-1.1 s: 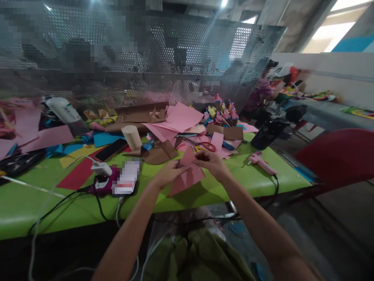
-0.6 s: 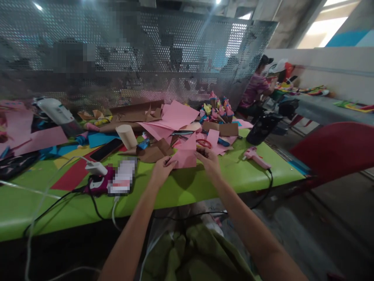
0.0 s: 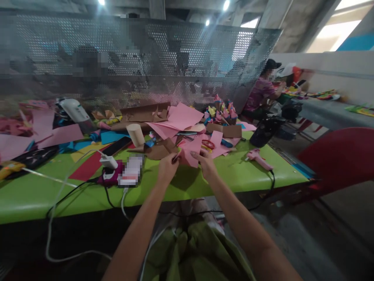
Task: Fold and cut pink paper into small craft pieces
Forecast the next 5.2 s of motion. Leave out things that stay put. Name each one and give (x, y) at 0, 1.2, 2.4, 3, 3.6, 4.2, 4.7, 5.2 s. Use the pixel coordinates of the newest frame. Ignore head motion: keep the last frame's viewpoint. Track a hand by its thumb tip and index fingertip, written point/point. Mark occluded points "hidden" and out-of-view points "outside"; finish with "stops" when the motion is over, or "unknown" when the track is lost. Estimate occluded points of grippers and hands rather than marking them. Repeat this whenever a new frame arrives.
folded pink paper: (191, 152) (185, 165) (195, 152) (194, 154) (195, 153) (197, 151) stops
left hand: (178, 159)/(181, 159) (180, 156)/(182, 155) (183, 161)/(184, 152) (184, 161)/(185, 155) (183, 162)/(183, 157) (184, 161)/(186, 156) stops
right hand: (190, 153)/(190, 152) (184, 157)/(185, 157) (184, 156)/(186, 156) (184, 158)/(185, 159) (183, 158)/(185, 162) (185, 155)/(188, 163) (187, 154)/(188, 159) (188, 154)/(188, 158)

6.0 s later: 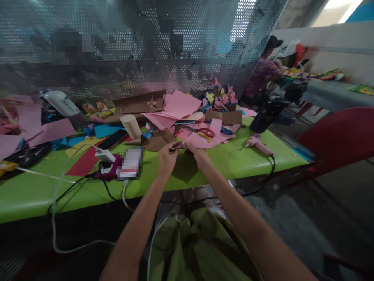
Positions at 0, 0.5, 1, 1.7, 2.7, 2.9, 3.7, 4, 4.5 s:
folded pink paper: (193, 141) (182, 137) (182, 142) (184, 147) (178, 146) (178, 146) (182, 152) (183, 155) (187, 158)
left hand: (178, 148)/(182, 142) (165, 145)/(167, 138) (171, 145)/(170, 140) (165, 146)/(168, 139) (166, 144)/(160, 137) (165, 144)/(162, 137) (171, 143)/(168, 141) (173, 144)/(171, 144) (178, 146)/(178, 146)
right hand: (185, 143)/(185, 144) (187, 143)/(187, 142) (191, 143)/(193, 137) (192, 145)/(190, 141) (188, 148)/(186, 141) (194, 144)/(190, 136) (184, 145)/(187, 148) (183, 146)/(183, 141) (180, 146)/(181, 146)

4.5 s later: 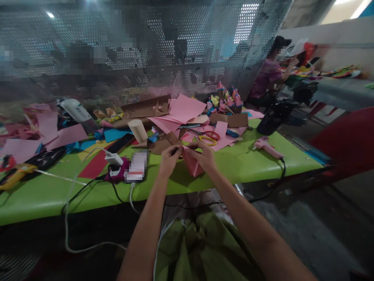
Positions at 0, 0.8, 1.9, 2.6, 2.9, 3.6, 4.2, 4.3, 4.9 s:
left hand: (184, 149)/(183, 149) (184, 148)/(187, 147) (184, 149)/(188, 147) (185, 149)/(188, 149) (184, 149)/(188, 149) (185, 151)/(189, 149) (186, 150)/(190, 149) (187, 150)/(189, 150) (171, 142)/(174, 141)
right hand: (186, 149)/(187, 149) (184, 148)/(188, 149) (186, 148)/(188, 151) (187, 146)/(189, 151) (187, 147)/(189, 151) (186, 148)/(188, 151) (187, 148)/(189, 151) (187, 148)/(188, 152) (192, 147)/(193, 145)

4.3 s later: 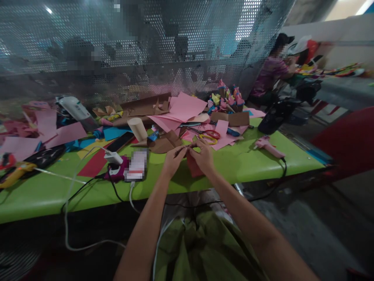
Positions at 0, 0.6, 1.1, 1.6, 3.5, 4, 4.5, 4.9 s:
folded pink paper: (195, 163) (188, 155) (193, 152) (191, 138) (191, 130) (190, 131) (190, 134) (192, 136)
left hand: (187, 149)/(190, 149) (171, 141)/(174, 139) (180, 147)/(179, 142) (184, 138)/(184, 143) (183, 131)/(184, 134) (181, 132)/(184, 135) (182, 137)/(185, 142) (186, 138)/(189, 139)
right hand: (187, 147)/(188, 151) (192, 146)/(194, 144) (196, 145)/(197, 144) (208, 128)/(209, 124) unknown

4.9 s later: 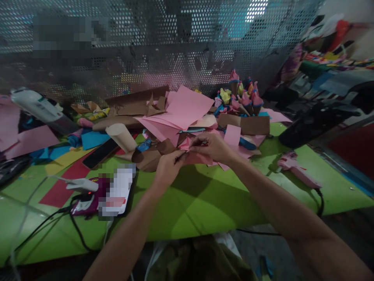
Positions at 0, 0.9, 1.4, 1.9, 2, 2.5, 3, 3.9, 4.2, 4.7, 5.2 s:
folded pink paper: (195, 153) (197, 147) (198, 146) (195, 145) (195, 145) (194, 148) (191, 146) (192, 144) (191, 146) (190, 150) (190, 153)
left hand: (186, 155)/(190, 155) (179, 148)/(181, 147) (178, 148)/(176, 147) (177, 149)/(175, 151) (177, 149)/(175, 151) (179, 149)/(178, 151) (177, 149)/(173, 153) (179, 150)/(176, 142) (174, 148)/(175, 150) (179, 151)/(182, 152) (178, 155)/(184, 153)
right hand: (188, 149)/(189, 150) (195, 137)/(197, 139) (197, 134)/(199, 137) (196, 135)/(197, 138) (196, 134)/(197, 138) (194, 139)/(194, 140) (195, 138)/(195, 139) (198, 134)/(198, 136) (196, 137)/(196, 138) (190, 144)/(190, 146) (187, 147)/(187, 147)

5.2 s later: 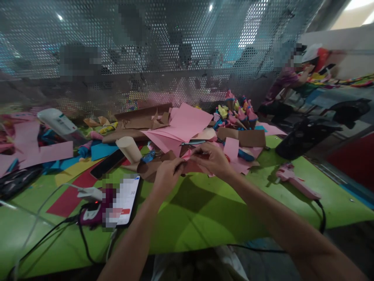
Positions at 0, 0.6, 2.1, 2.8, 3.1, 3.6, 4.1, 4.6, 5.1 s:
folded pink paper: (193, 164) (194, 166) (195, 166) (187, 155) (187, 156) (192, 160) (197, 165) (193, 166) (189, 159)
left hand: (181, 165)/(187, 164) (183, 167)/(187, 165) (184, 167)/(188, 169) (177, 156)/(180, 160) (176, 155)/(179, 154) (179, 157)/(182, 157) (185, 162)/(188, 161) (185, 160)/(189, 158) (177, 155)/(181, 153)
right hand: (190, 158)/(190, 158) (188, 162)/(187, 162) (189, 163)/(189, 161) (196, 149)/(195, 141) (191, 158)/(188, 145) (197, 158)/(191, 143) (198, 155)/(194, 158) (192, 158)/(186, 158) (200, 160)/(182, 151)

